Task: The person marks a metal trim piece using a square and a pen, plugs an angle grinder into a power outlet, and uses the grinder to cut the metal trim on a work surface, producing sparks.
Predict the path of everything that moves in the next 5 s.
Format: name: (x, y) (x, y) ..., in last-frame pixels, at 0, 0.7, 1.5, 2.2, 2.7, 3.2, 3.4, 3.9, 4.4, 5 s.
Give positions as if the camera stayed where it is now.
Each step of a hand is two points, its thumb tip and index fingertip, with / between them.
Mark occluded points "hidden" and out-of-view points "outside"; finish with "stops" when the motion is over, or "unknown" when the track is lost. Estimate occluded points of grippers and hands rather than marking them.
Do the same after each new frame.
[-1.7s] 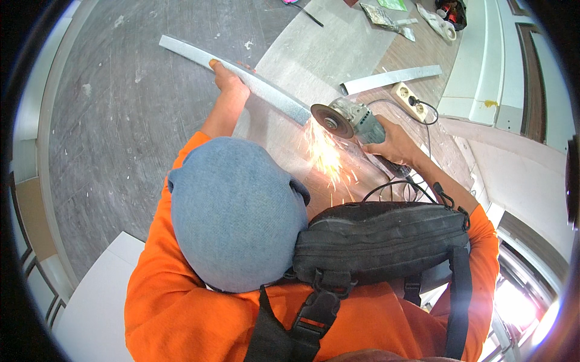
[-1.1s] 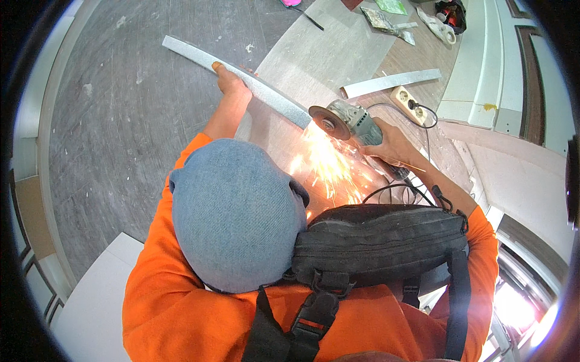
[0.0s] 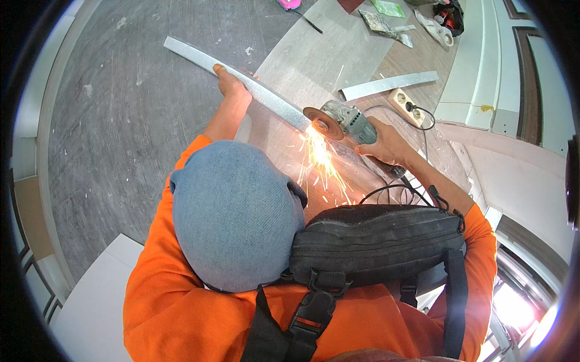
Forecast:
long silver metal trim piece: (239, 79) (192, 47) (220, 72) (239, 65) (247, 65) stops
corded angle grinder: (355, 125) (386, 118) (383, 122) (365, 127) (363, 130) (363, 128) (361, 129) (360, 126) (358, 124) (357, 121)
left hand: (216, 67)/(237, 69) (205, 45)/(195, 43) (220, 65)/(198, 78) (231, 48)/(238, 55) (237, 45)/(248, 55) (239, 44)/(250, 54) stops
right hand: (359, 151)/(365, 123) (383, 139)/(387, 116) (382, 143)/(386, 124) (367, 150)/(372, 127) (365, 153)/(371, 128) (364, 152)/(370, 128) (364, 152)/(369, 128) (363, 150)/(367, 128) (362, 148)/(367, 128) (360, 146)/(365, 124)

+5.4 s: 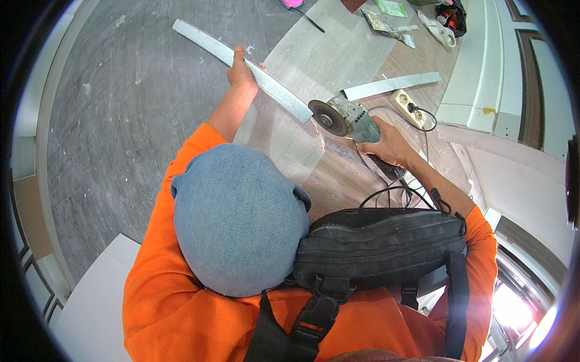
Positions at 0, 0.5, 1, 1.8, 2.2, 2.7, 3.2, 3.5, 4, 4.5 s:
long silver metal trim piece: (246, 66) (247, 67) (240, 72) (241, 73) (240, 72) (241, 73) (241, 73) (241, 72) (240, 73) (237, 77)
corded angle grinder: (359, 123) (370, 121) (364, 127) (363, 129) (361, 126) (358, 122) (358, 122) (357, 123) (367, 122) (366, 125)
left hand: (240, 46)/(247, 56) (228, 57)/(239, 62) (221, 59)/(236, 64) (220, 60)/(236, 65) (218, 62)/(241, 64) (220, 62)/(242, 64) (221, 61)/(239, 66) (220, 60)/(237, 66) (225, 55)/(236, 62) (214, 67)/(235, 68)

